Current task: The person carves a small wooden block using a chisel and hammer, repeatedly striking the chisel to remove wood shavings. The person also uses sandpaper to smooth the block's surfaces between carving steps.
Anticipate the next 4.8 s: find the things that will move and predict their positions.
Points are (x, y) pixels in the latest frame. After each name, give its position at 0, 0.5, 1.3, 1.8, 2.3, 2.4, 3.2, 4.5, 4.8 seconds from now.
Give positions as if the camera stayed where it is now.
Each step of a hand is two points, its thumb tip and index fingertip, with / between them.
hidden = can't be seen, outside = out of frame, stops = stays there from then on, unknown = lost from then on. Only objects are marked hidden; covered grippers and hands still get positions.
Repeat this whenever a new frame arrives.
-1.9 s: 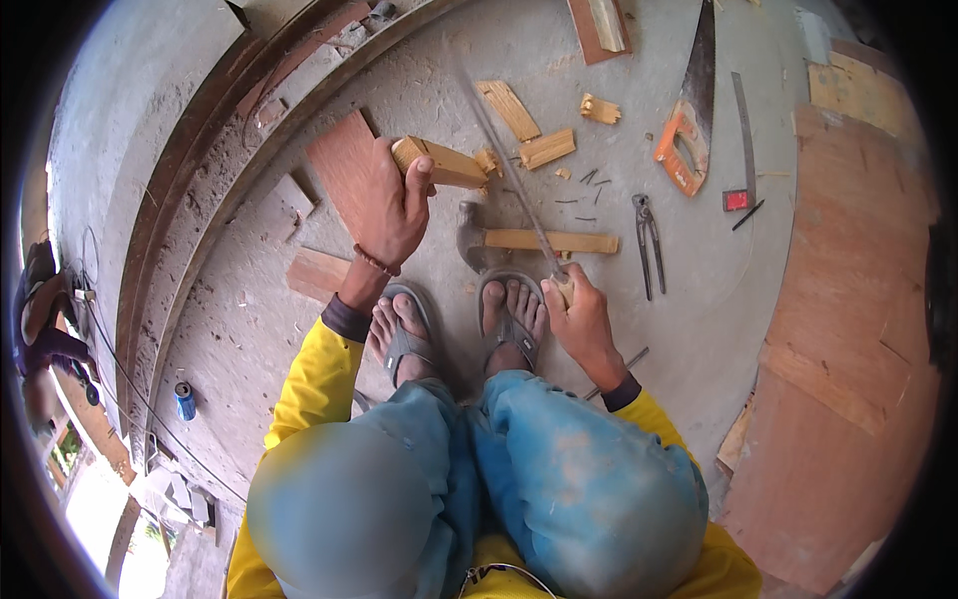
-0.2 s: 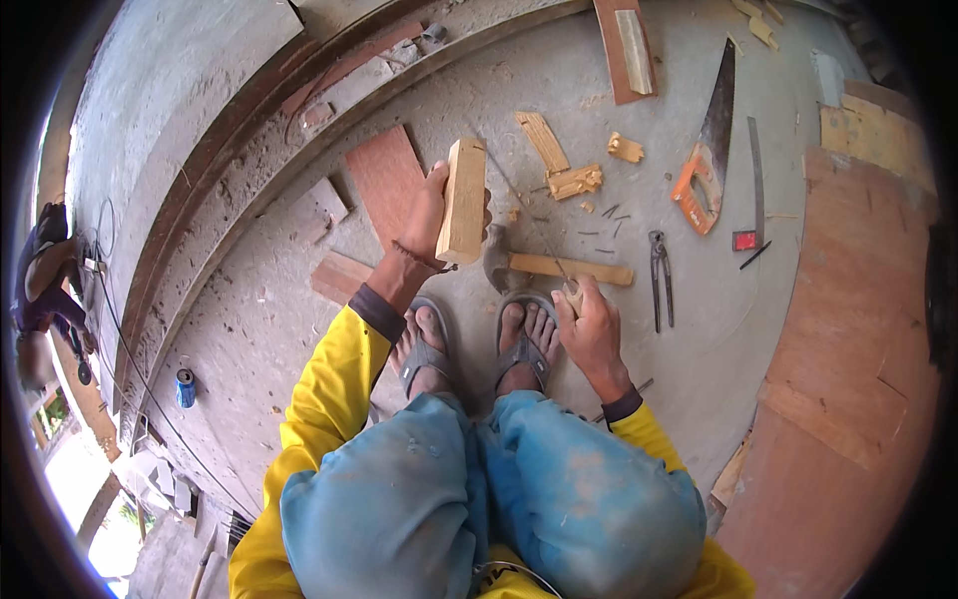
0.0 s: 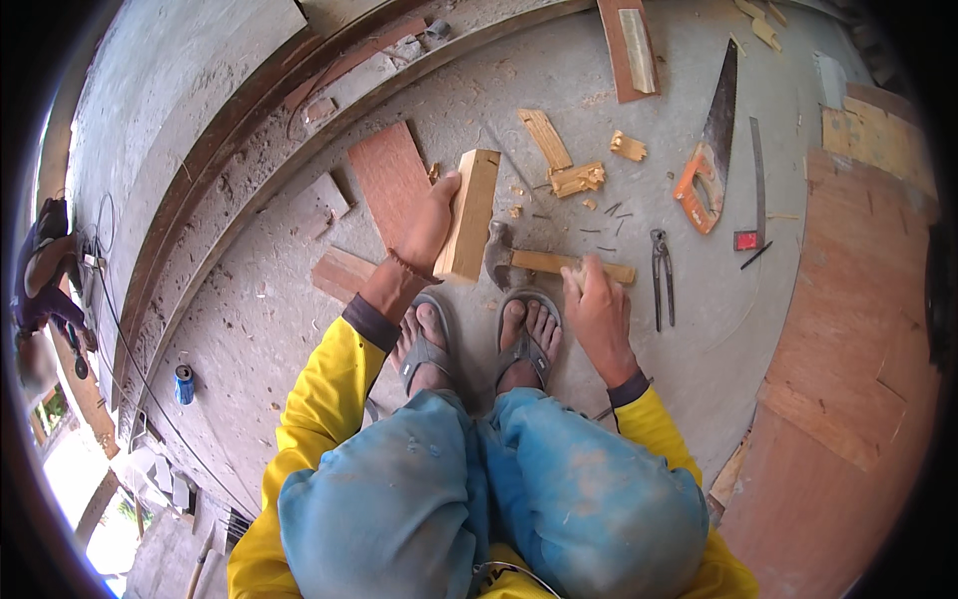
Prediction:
small light wooden block: (469, 216) (454, 141) (456, 152) (460, 164) (454, 153) (468, 161) (469, 169) (474, 175) (457, 173)
machete with wooden handle: (536, 202) (509, 152) (460, 143) (454, 156) (451, 136) (464, 140) (500, 186) (508, 202) (513, 209)
left hand: (450, 172)/(479, 195) (459, 160)/(436, 124) (457, 153)/(430, 134) (463, 170)/(430, 156) (464, 164)/(430, 148) (472, 167)/(439, 153) (472, 164)/(447, 161) (468, 183)/(444, 180) (436, 176)/(419, 174)
right hand: (566, 275)/(582, 266) (530, 265)/(543, 257) (508, 256)/(524, 244) (505, 263)/(524, 250) (501, 262)/(523, 251) (508, 255)/(529, 245) (517, 259)/(526, 260) (528, 287)/(541, 280) (539, 291)/(551, 282)

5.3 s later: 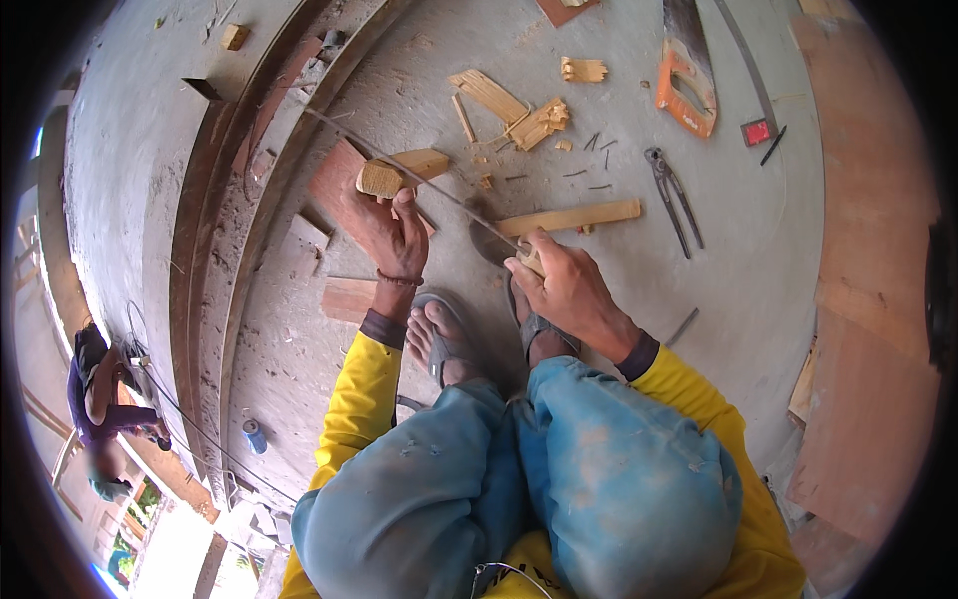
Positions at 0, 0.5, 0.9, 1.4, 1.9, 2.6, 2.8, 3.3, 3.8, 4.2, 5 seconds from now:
small light wooden block: (401, 171) (406, 172) (396, 172) (394, 167) (387, 169) (398, 164) (385, 166) (379, 164) (437, 224) (426, 288) (403, 252)
machete with wooden handle: (430, 186) (457, 165) (448, 178) (477, 187) (480, 177) (439, 172) (416, 182) (474, 179) (391, 219) (519, 134) (323, 237)
left hand: (405, 186)/(375, 165) (405, 188)/(367, 171) (390, 181)/(362, 171) (397, 185)/(368, 176) (382, 183)/(363, 179) (390, 169)/(358, 184) (389, 169)/(357, 184) (357, 162)/(349, 164) (401, 183)/(447, 196) (376, 219)/(437, 231) (347, 197)/(425, 209)
right hand: (513, 263)/(530, 241) (512, 252)/(528, 235) (524, 260)/(541, 248) (531, 263)/(545, 248) (548, 258)/(562, 244) (529, 248)/(546, 239) (531, 255)/(549, 246) (551, 246)/(565, 234) (543, 244)/(549, 217) (580, 199)/(593, 184) (526, 228)/(533, 200)

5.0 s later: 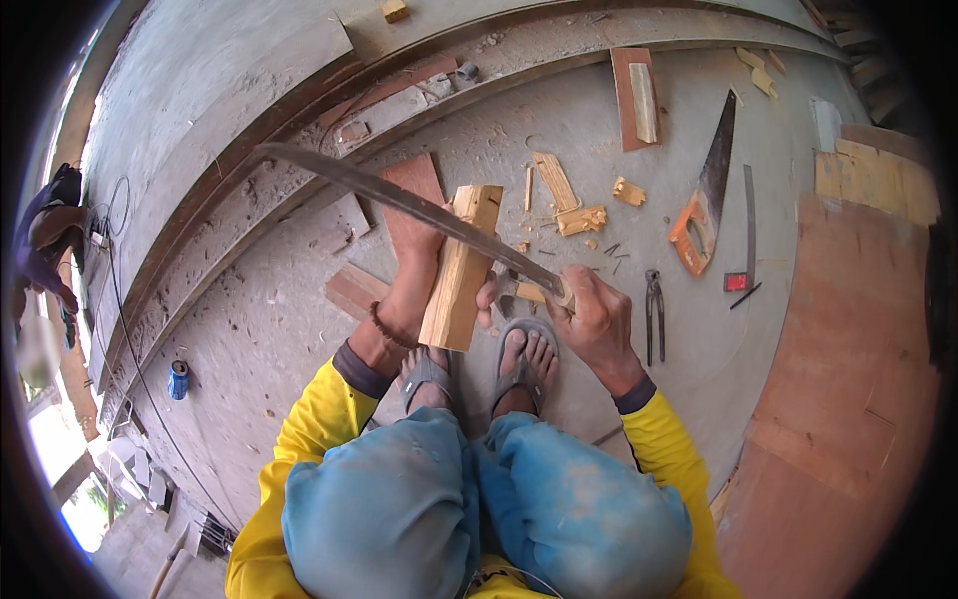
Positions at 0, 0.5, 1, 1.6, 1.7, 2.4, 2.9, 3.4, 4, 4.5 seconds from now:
small light wooden block: (461, 267) (463, 269) (468, 247) (475, 237) (488, 234) (493, 289) (501, 280) (515, 273) (477, 205) (496, 202)
machete with wooden handle: (437, 217) (450, 212) (742, 267) (700, 349) (707, 351) (687, 355) stops
reddish-brown plywood rectangle: (413, 199) (413, 199) (413, 199) (413, 199) (413, 199) (413, 199) (413, 199) (422, 214) (450, 217) (460, 222)
left hand: (440, 200)/(493, 242) (442, 211)/(494, 257) (451, 223)/(470, 209) (476, 228)/(463, 196) (482, 227)/(466, 190) (459, 239)/(456, 219) (431, 233)/(379, 209) (436, 221)/(383, 197) (429, 204)/(437, 224) (454, 209)/(462, 221)
right hand: (552, 291)/(568, 271) (564, 288)/(579, 274) (689, 336)/(698, 340) (661, 393)/(670, 399) (664, 392)/(677, 396) (501, 295)/(519, 265) (500, 282)/(526, 260) (516, 278)/(531, 263) (478, 237)/(503, 200) (490, 233)/(513, 200)

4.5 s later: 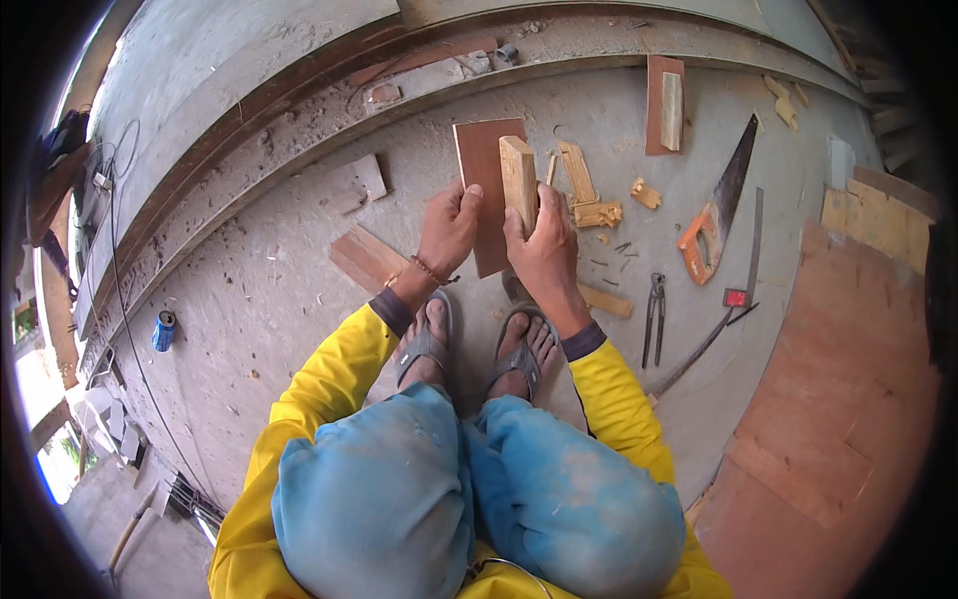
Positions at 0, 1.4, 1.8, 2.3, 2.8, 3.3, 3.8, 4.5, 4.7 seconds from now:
small light wooden block: (518, 183) (586, 195) (540, 189) (571, 181) (525, 196) (615, 182) (535, 163) (525, 168) (520, 163)
reddish-brown plywood rectangle: (488, 192) (492, 180) (507, 188) (496, 214) (499, 190) (489, 159) (503, 159) stops
left hand: (475, 184)/(481, 197) (489, 188)/(482, 181) (512, 202)/(507, 197) (492, 207)/(485, 213) (502, 197)/(496, 185) (479, 157)/(480, 149) (509, 167)/(503, 159) (507, 167)/(499, 169) (500, 157)/(505, 156)
right hand: (508, 212)/(535, 183) (601, 201)/(574, 168) (527, 220)/(560, 183) (565, 208)/(595, 178) (515, 226)/(548, 184) (591, 195)/(622, 177) (525, 201)/(556, 163) (519, 208)/(546, 166) (515, 202)/(544, 158)

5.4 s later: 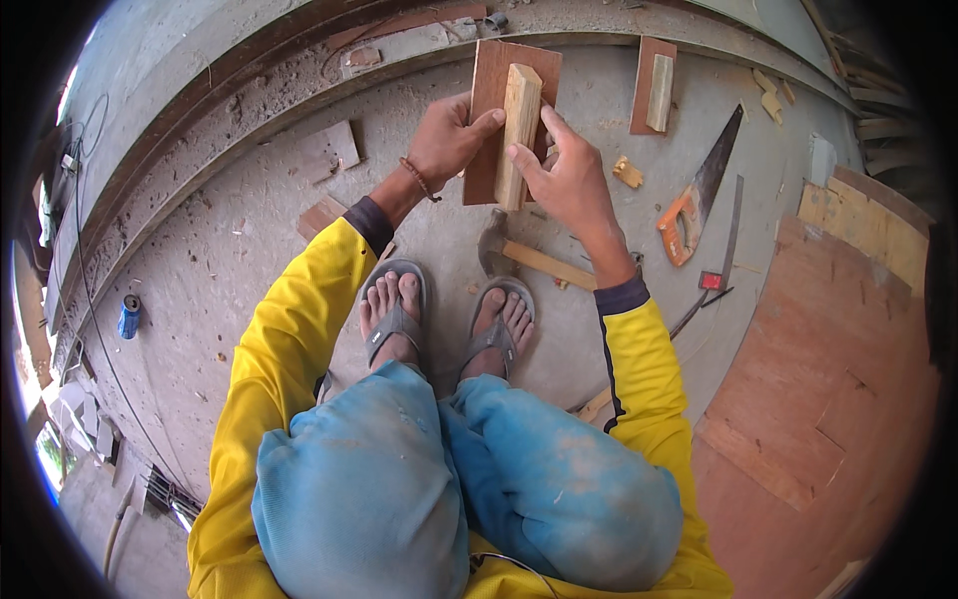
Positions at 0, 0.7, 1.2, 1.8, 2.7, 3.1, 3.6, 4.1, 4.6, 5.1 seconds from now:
small light wooden block: (518, 135) (518, 122) (478, 144) (530, 159) (519, 189) (483, 227) (490, 129) (491, 150) stops
machete with wooden handle: (678, 326) (678, 326) (678, 326) (678, 326) (678, 326) (678, 326) (664, 340) (624, 189) (558, 117) (566, 114)
reddish-brown plywood rectangle: (503, 124) (500, 117) (473, 134) (510, 153) (456, 172) (420, 150) stops
left hand: (501, 114)/(501, 113) (523, 135)/(510, 115) (484, 138)/(474, 124) (508, 176)/(508, 162) (447, 160)/(445, 152) (487, 189)/(481, 159) (489, 136)/(483, 101) (492, 170)/(479, 142) (496, 176)/(486, 146) (497, 173)/(491, 142)
right hand: (515, 148)/(546, 112) (513, 153)/(541, 111) (509, 194)/(535, 152) (515, 186)/(554, 155) (518, 188)/(533, 160) (508, 240)/(517, 206) (608, 378)/(635, 376) (564, 289)/(578, 282) (505, 234)/(524, 221) (507, 230)/(526, 218)

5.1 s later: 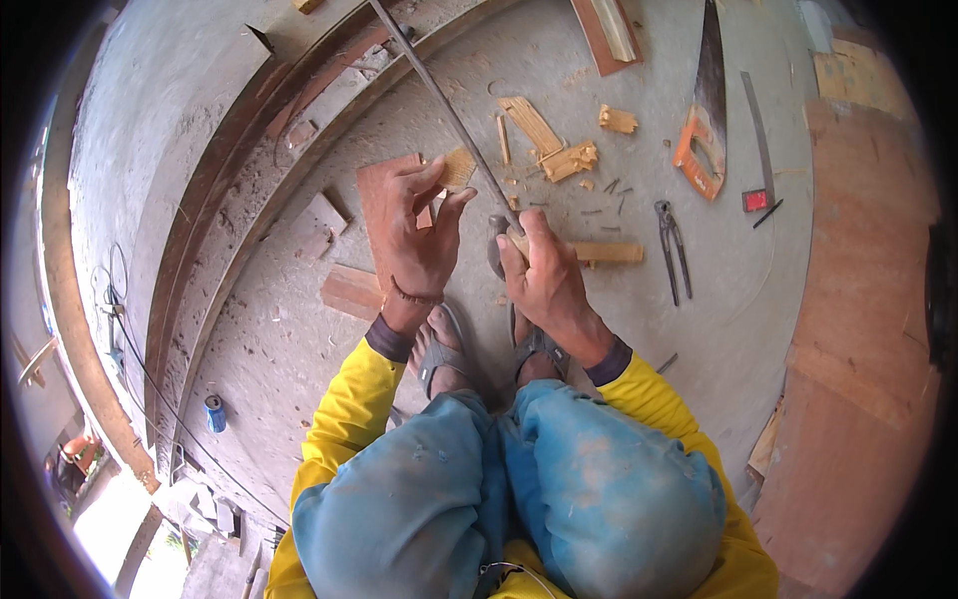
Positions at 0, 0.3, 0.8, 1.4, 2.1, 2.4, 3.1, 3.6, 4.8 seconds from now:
small light wooden block: (455, 168) (456, 165) (458, 176) (455, 179) (454, 184) (453, 183) (448, 184) (452, 183) (472, 177)
machete with wooden handle: (457, 126) (473, 116) (501, 135) (511, 152) (483, 142) (470, 130) (491, 131) (482, 139) (519, 171)
left hand: (465, 187)/(442, 163) (458, 193)/(438, 167) (451, 190)/(431, 175) (446, 192)/(424, 177) (448, 202)/(423, 187) (443, 202)/(418, 187) (443, 201)/(416, 189) (447, 204)/(421, 192) (456, 206)/(431, 190)
right hand: (500, 239)/(517, 218) (500, 243)/(515, 227) (499, 239)/(513, 222) (507, 250)/(522, 236) (501, 254)/(514, 238) (500, 256)/(516, 240) (507, 257)/(521, 240) (521, 268)/(536, 250) (541, 278)/(553, 260)

